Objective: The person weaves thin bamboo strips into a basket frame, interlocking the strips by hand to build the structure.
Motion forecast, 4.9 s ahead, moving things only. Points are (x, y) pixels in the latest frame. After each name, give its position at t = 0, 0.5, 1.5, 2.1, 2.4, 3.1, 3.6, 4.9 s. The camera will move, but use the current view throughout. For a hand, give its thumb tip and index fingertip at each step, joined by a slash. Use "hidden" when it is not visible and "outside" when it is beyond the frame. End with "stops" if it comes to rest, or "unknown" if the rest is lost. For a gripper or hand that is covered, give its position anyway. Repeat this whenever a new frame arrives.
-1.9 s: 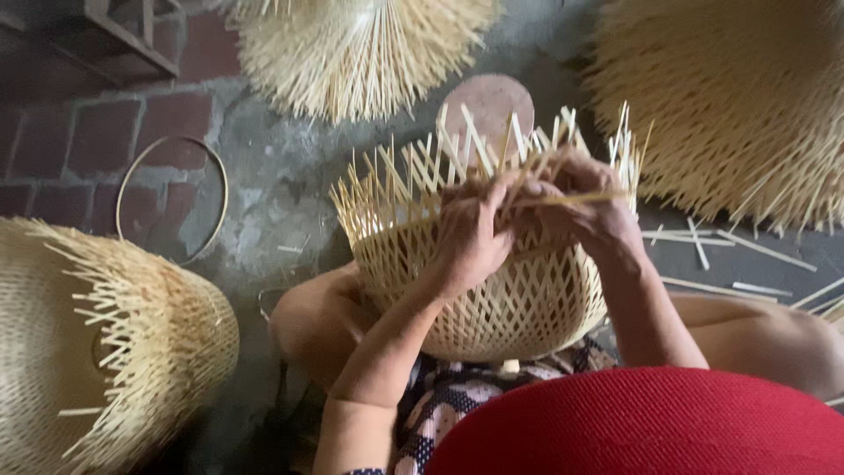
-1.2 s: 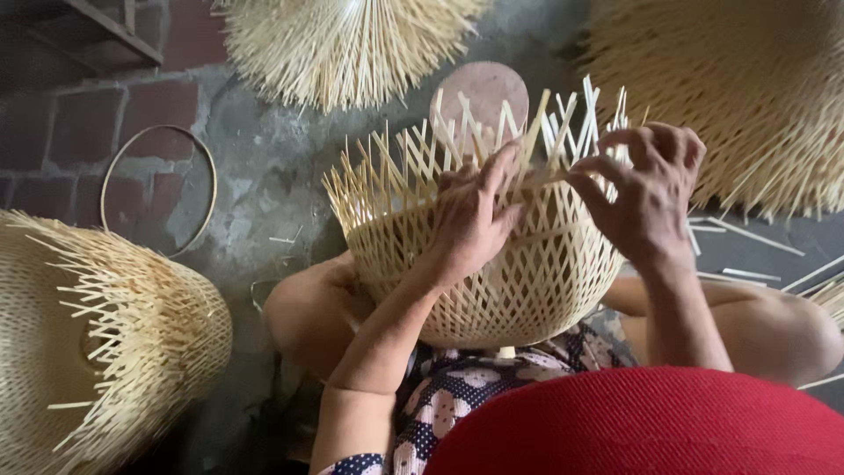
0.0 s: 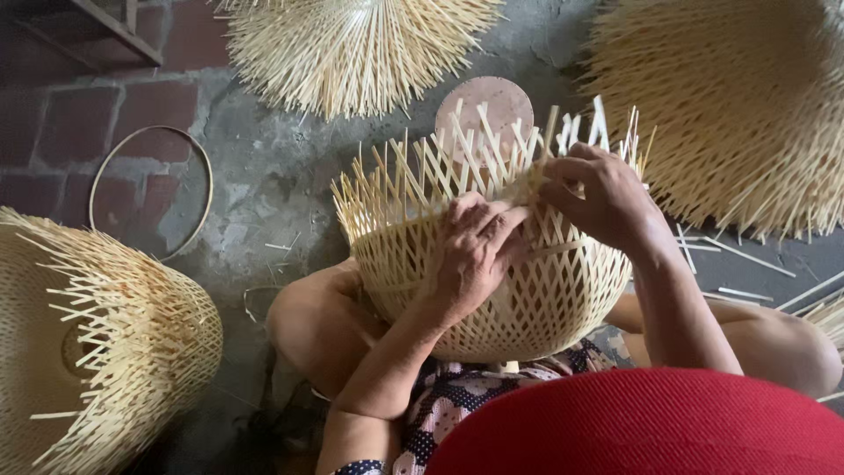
open-weave bamboo basket frame: (493, 248) (495, 255) (502, 251) (503, 247) (500, 248) (495, 248) (494, 247) (472, 258)
left hand: (520, 242)/(523, 207) (526, 245)/(528, 214) (517, 231)/(518, 191) (509, 258)/(495, 213) (501, 252)/(489, 214) (456, 265)/(421, 208) (467, 214)/(448, 187) (463, 212)/(452, 196)
right hand: (546, 187)/(547, 179) (536, 194)/(536, 184) (600, 193)/(604, 196) (592, 200)/(602, 202) (592, 197)/(605, 204) (594, 191)/(609, 204) (595, 189)/(609, 199) (485, 189)/(490, 183)

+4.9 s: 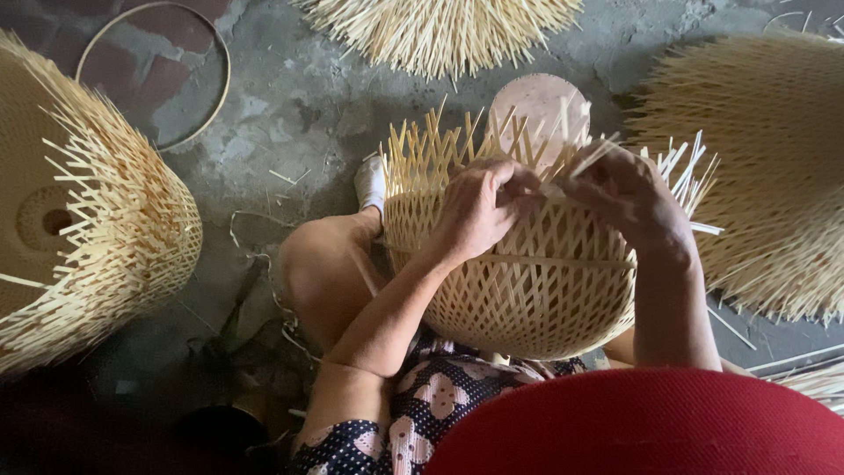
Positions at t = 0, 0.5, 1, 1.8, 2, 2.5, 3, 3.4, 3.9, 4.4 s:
open-weave bamboo basket frame: (527, 248) (540, 232) (518, 235) (551, 242) (557, 251) (542, 243) (552, 247) (543, 247) (549, 245) (554, 245)
left hand: (536, 199)/(533, 180) (514, 189)/(513, 168) (375, 192)/(410, 194) (456, 196)/(434, 161) (567, 260)/(551, 183) (568, 238)/(573, 181) (579, 221)/(578, 203) (568, 224)/(578, 192) (583, 228)/(590, 203) (589, 235)/(605, 194)
right hand: (564, 184)/(568, 179) (740, 231)/(745, 229) (643, 245)/(617, 229) (721, 245)/(733, 230) (673, 216)/(677, 208) (621, 213)/(629, 218) (651, 213)/(659, 193) (606, 214)/(604, 199) (654, 210)/(642, 201) (663, 204)/(626, 200)

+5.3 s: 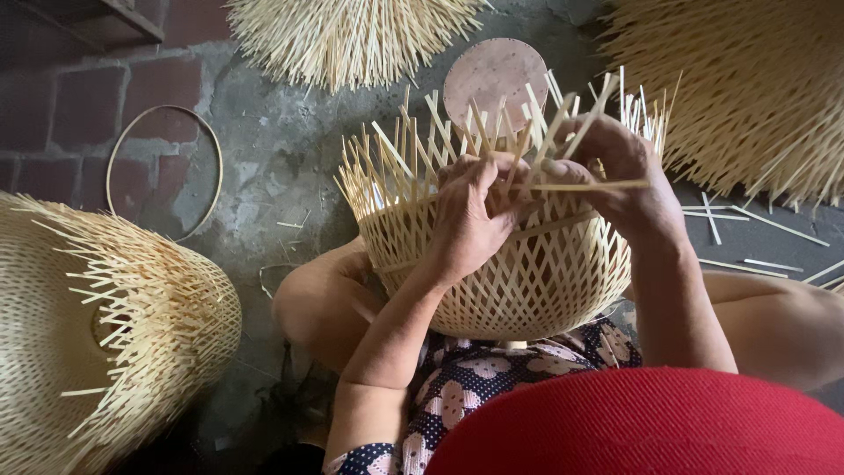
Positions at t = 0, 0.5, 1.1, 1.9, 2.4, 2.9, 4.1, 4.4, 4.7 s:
left hand: (539, 203)/(524, 169) (534, 201)/(521, 175) (537, 205)/(525, 175) (536, 217)/(513, 151) (523, 190)/(511, 136) (532, 193)/(534, 177) (532, 217)/(532, 169) (533, 215)/(531, 166) (533, 209)/(536, 178)
right hand: (551, 164)/(558, 141) (550, 183)/(547, 168) (560, 173)/(551, 150) (587, 168)/(598, 164) (591, 173)/(592, 170) (577, 198)/(577, 185) (586, 185)/(580, 184) (579, 179)/(584, 178) (579, 168)/(593, 149)

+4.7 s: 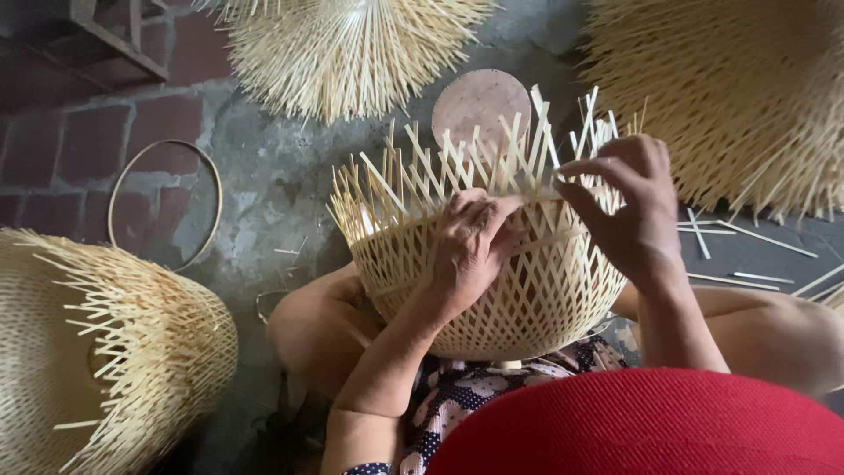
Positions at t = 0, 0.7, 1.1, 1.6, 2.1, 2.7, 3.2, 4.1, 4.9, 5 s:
left hand: (518, 230)/(517, 202) (511, 229)/(517, 205) (514, 237)/(507, 196) (510, 240)/(493, 199) (517, 238)/(494, 192) (508, 237)/(498, 201) (528, 218)/(513, 197) (521, 216)/(513, 209) (517, 216)/(510, 205) (515, 215)/(506, 201)
right hand: (558, 191)/(569, 172) (513, 197)/(517, 179) (518, 192)/(525, 179) (513, 197)/(517, 182) (541, 160)/(546, 152) (575, 198)/(586, 195) (575, 209)/(584, 209) (570, 200)/(581, 201) (520, 200)/(515, 184) (540, 192)/(535, 168)

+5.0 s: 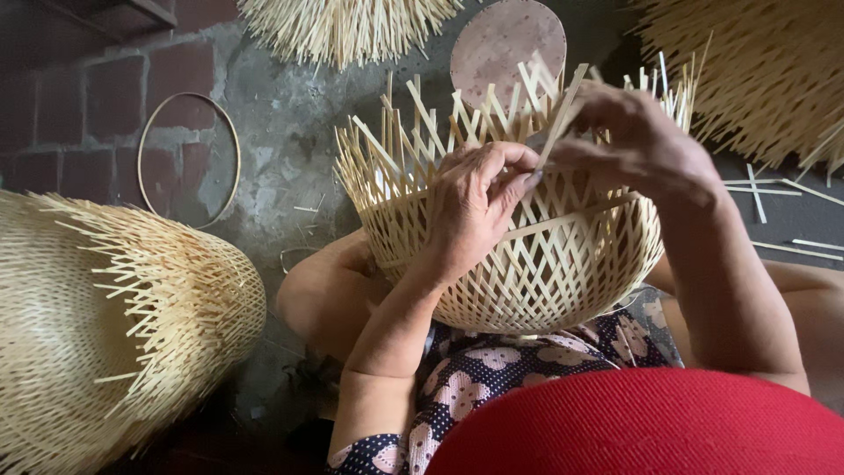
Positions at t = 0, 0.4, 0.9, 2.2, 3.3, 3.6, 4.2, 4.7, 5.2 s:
open-weave bamboo basket frame: (512, 214) (512, 222) (507, 223) (495, 234) (519, 211) (519, 217) (521, 214) (508, 207) (511, 206)
left hand: (535, 178)/(526, 163) (521, 176)/(504, 117) (516, 179)/(519, 155) (490, 185)/(477, 163) (361, 213)/(365, 205) (404, 197)/(410, 194) (369, 185)/(361, 179) (537, 196)/(523, 157) (515, 183)/(513, 150)
right hand: (566, 151)/(562, 123) (557, 167)/(559, 157) (526, 161)/(534, 154) (513, 183)/(520, 152) (675, 162)/(650, 152) (685, 164)/(656, 154) (660, 164)/(644, 156) (655, 179)/(658, 184) (570, 273)/(593, 236)

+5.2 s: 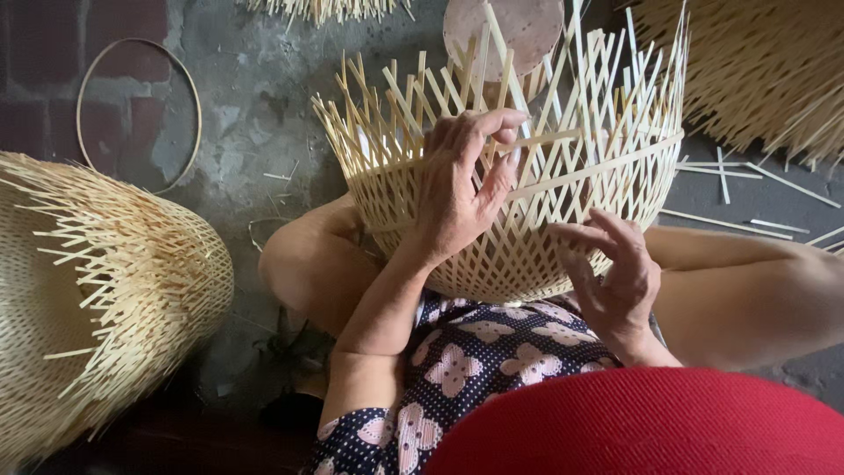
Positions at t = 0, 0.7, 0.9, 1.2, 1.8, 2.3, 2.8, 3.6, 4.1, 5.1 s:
open-weave bamboo basket frame: (506, 177) (499, 192) (503, 192) (503, 190) (506, 191) (510, 194) (503, 194) (504, 202) (504, 184) (507, 186)
left hand: (511, 153)/(514, 115) (538, 171)/(522, 122) (538, 177)/(518, 158) (559, 177)/(538, 127) (552, 177)/(533, 151) (552, 194)/(534, 178) (542, 179)/(528, 171) (553, 177)/(541, 133) (542, 165)/(538, 130) (527, 177)/(527, 108)
right hand: (561, 249)/(590, 212) (582, 227)/(587, 222) (590, 200)/(595, 201) (582, 186)/(591, 183) (583, 183)/(594, 181) (541, 170)/(552, 155) (550, 151)/(545, 132) (593, 163)/(591, 162) (585, 247)/(579, 213) (601, 183)/(602, 179)

